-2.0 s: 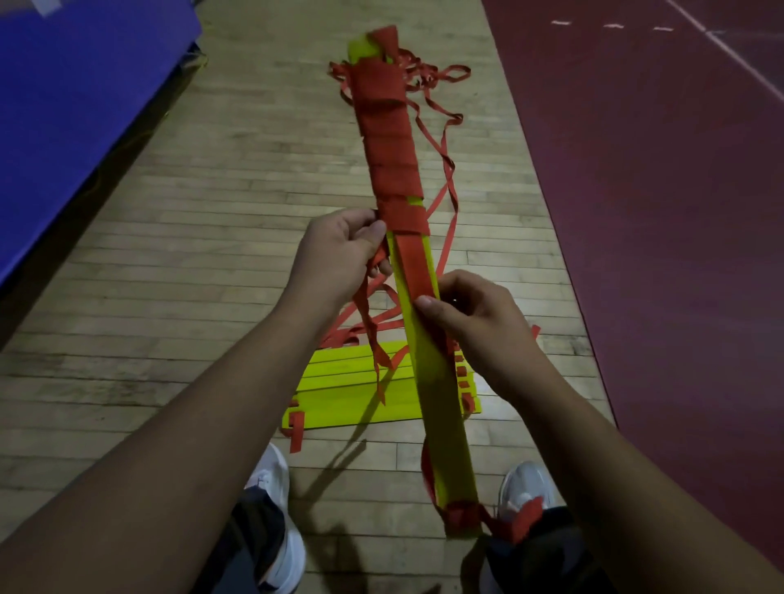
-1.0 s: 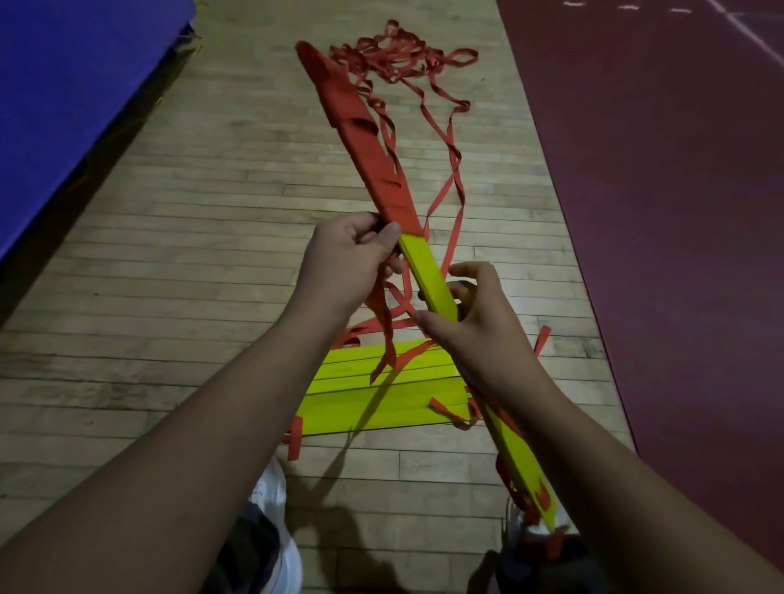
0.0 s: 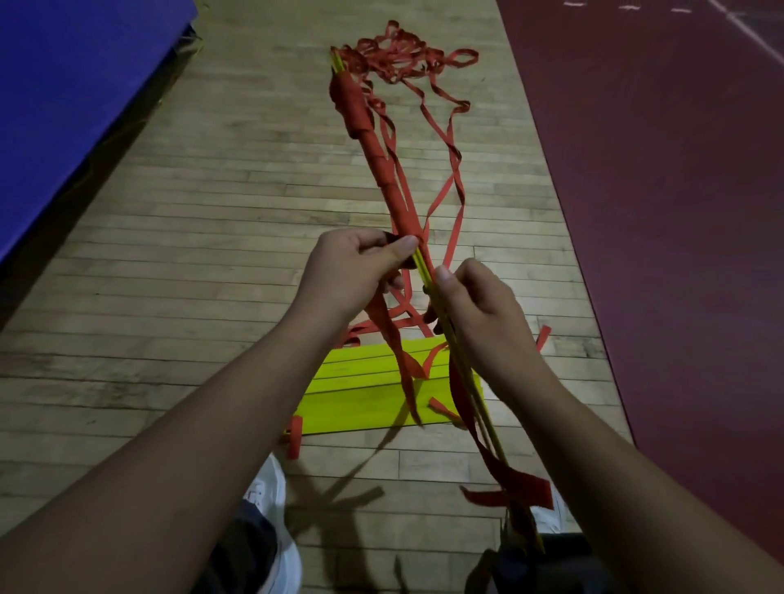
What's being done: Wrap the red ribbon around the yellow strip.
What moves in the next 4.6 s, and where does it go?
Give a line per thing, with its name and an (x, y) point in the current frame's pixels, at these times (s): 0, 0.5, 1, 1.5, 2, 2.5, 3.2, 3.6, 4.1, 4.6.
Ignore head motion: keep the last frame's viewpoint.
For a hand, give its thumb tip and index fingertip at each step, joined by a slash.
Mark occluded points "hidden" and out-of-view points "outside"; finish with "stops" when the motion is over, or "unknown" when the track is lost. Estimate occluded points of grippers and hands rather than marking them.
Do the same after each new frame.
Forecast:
yellow strip wrapped with red ribbon: (430, 282) (440, 272) (424, 272) (440, 263) (426, 262) (425, 246) (420, 257) (424, 218) (417, 226) (417, 215)
left hand: (408, 241)/(411, 254) (398, 239)/(402, 252) (418, 244)/(411, 259) (402, 238)/(402, 252) (414, 238)/(409, 249) (394, 236)/(404, 234) (405, 232)/(406, 243) (399, 228)/(407, 233) (426, 236)/(418, 242) (399, 235)/(411, 238)
right hand: (435, 271)/(445, 299) (442, 280)/(449, 287) (421, 288)/(436, 299) (440, 289)/(452, 294) (426, 294)/(444, 300) (442, 285)/(448, 297) (424, 283)/(439, 292) (440, 285)/(444, 293) (427, 293)/(446, 302) (437, 301)/(441, 292)

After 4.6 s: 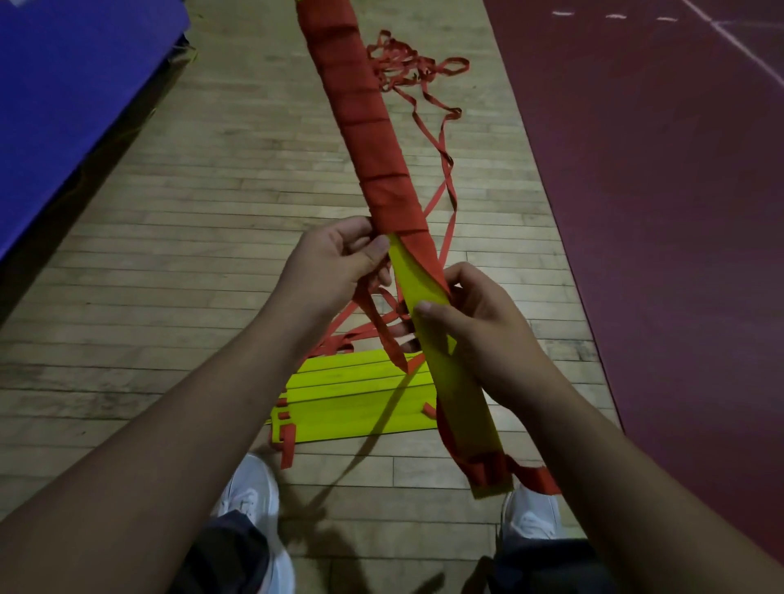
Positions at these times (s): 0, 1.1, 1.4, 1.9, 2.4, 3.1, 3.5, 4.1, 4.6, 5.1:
yellow strip wrapped with red ribbon: (401, 223) (402, 220) (417, 216) (403, 209) (402, 214) (386, 228) (416, 222) (376, 233) (403, 215) (430, 204)
left hand: (384, 242)/(395, 245) (385, 234)/(389, 250) (412, 255)/(406, 249) (392, 245)/(400, 244) (405, 241)/(390, 242) (369, 237)/(374, 227) (389, 247)/(394, 257) (386, 241)/(387, 245) (379, 225)/(396, 236) (393, 250)/(390, 229)
right hand: (422, 307)/(426, 299) (419, 310)/(428, 301) (423, 300)/(441, 297) (409, 299)/(411, 284) (417, 307)/(423, 305) (404, 303)/(400, 296) (431, 296)/(440, 300) (399, 303)/(418, 301) (429, 300)/(438, 298) (439, 290)/(452, 287)

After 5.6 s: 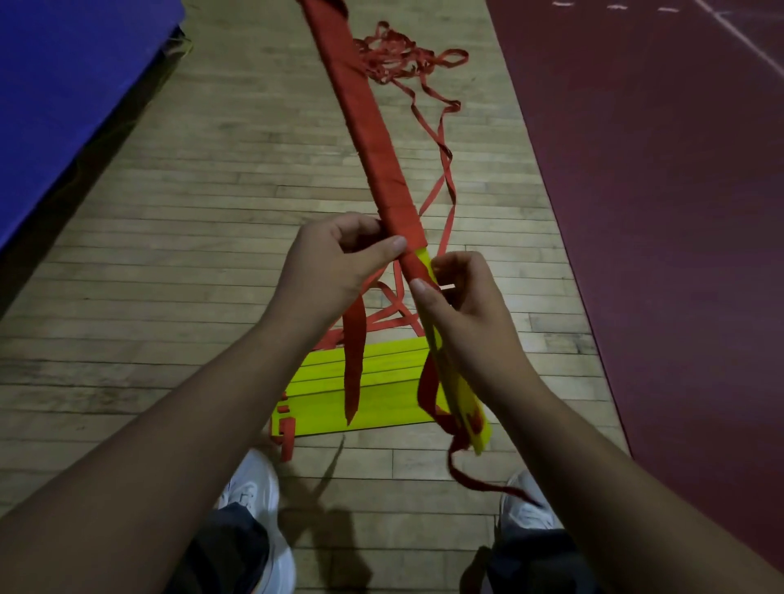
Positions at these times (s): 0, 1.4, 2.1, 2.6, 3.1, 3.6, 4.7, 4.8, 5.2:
yellow strip wrapped with red ribbon: (397, 211) (408, 198) (395, 212) (444, 243) (472, 252) (474, 248) (473, 243) (476, 242) (494, 244)
left hand: (400, 241)/(401, 235) (401, 239)/(403, 232) (422, 259)/(404, 240) (415, 304)/(436, 288) (441, 319)/(427, 309) (445, 352)/(440, 304) (429, 326)/(428, 319) (431, 321)/(424, 320) (444, 334)/(441, 307)
right hand: (412, 281)/(427, 268) (423, 306)/(427, 284) (402, 311)/(412, 288) (460, 260)/(443, 267) (477, 260)/(461, 263) (466, 270)/(471, 262) (490, 245)/(460, 242) (487, 246)/(464, 242) (472, 247)/(476, 252)

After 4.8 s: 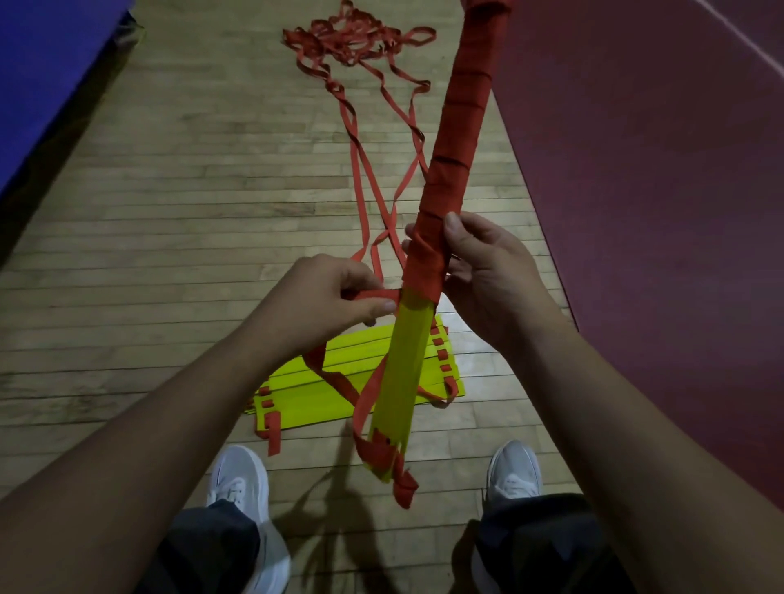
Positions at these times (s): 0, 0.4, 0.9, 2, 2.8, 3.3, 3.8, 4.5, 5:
yellow strip wrapped with red ribbon: (435, 220) (454, 222) (442, 222) (434, 220) (441, 214) (444, 220) (446, 216) (453, 211) (440, 207)
left hand: (395, 303)/(389, 302) (409, 315)/(406, 289) (399, 307)/(404, 295) (401, 302)/(404, 294) (381, 312)/(399, 294) (396, 315)/(399, 308) (381, 306)/(398, 295) (419, 322)/(405, 307) (381, 314)/(403, 305)
right hand: (445, 223)/(425, 222) (432, 226)/(438, 231) (466, 207)/(425, 207) (449, 215)/(436, 197) (465, 201)/(442, 198) (454, 211)/(431, 214) (459, 214)/(452, 209) (442, 221)/(437, 223) (455, 213)/(431, 215)

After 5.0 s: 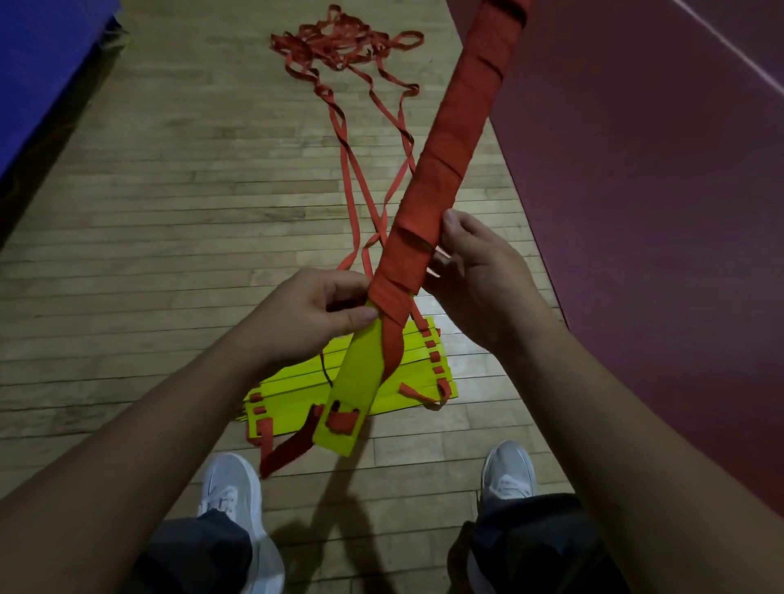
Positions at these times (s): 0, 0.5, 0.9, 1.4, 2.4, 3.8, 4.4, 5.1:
yellow strip wrapped with red ribbon: (425, 211) (442, 203) (437, 206) (427, 206) (428, 205) (417, 170) (458, 163) (462, 173)
left hand: (368, 319)/(391, 309) (402, 319)/(387, 315) (394, 316)/(386, 317) (394, 322)/(395, 326) (391, 333)/(398, 317) (362, 290)/(369, 281) (366, 289)/(381, 275) (355, 357)/(356, 338)
right hand: (439, 217)/(417, 219) (431, 225)/(428, 220) (411, 235)/(426, 234) (443, 216)/(406, 219) (443, 213)/(411, 212) (385, 279)/(410, 198) (396, 270)/(418, 222) (418, 267)/(446, 219)

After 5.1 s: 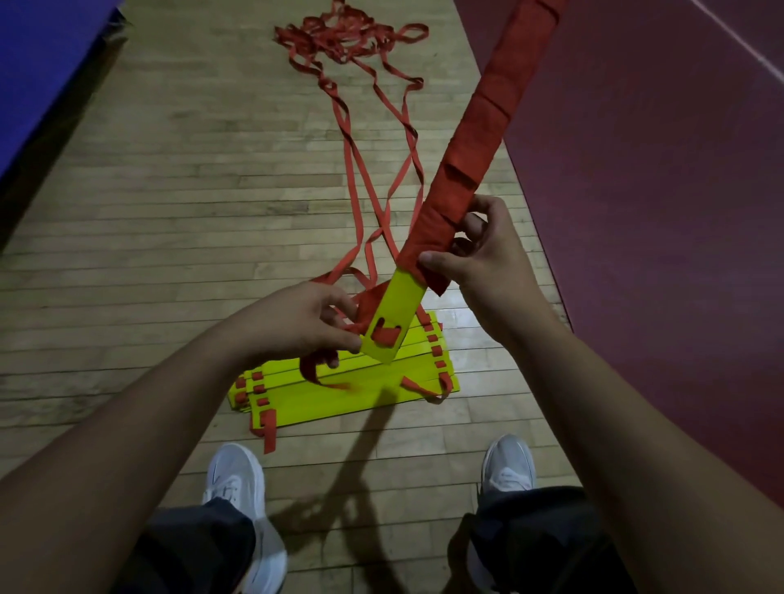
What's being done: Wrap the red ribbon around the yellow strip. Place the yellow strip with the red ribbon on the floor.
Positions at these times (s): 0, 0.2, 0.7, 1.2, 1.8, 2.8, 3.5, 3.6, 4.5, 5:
yellow strip wrapped with red ribbon: (467, 165) (465, 163) (464, 164) (452, 171) (446, 176) (458, 188) (446, 205) (451, 207) (480, 243) (512, 320)
left hand: (359, 347)/(359, 328) (332, 308)/(339, 311) (330, 277)/(358, 267) (367, 274)/(370, 270) (366, 302)/(375, 300) (376, 308)/(385, 309) (393, 333)/(399, 322) (398, 331)/(399, 319) (462, 324)/(475, 314) (505, 344)/(501, 350)
right hand: (421, 259)/(450, 212) (417, 262)/(450, 214) (399, 268)/(435, 222) (422, 227)/(429, 226) (397, 255)/(416, 228) (424, 232)/(427, 217) (460, 213)/(439, 207) (461, 211)/(449, 205) (481, 328)/(477, 311) (514, 361)/(512, 354)

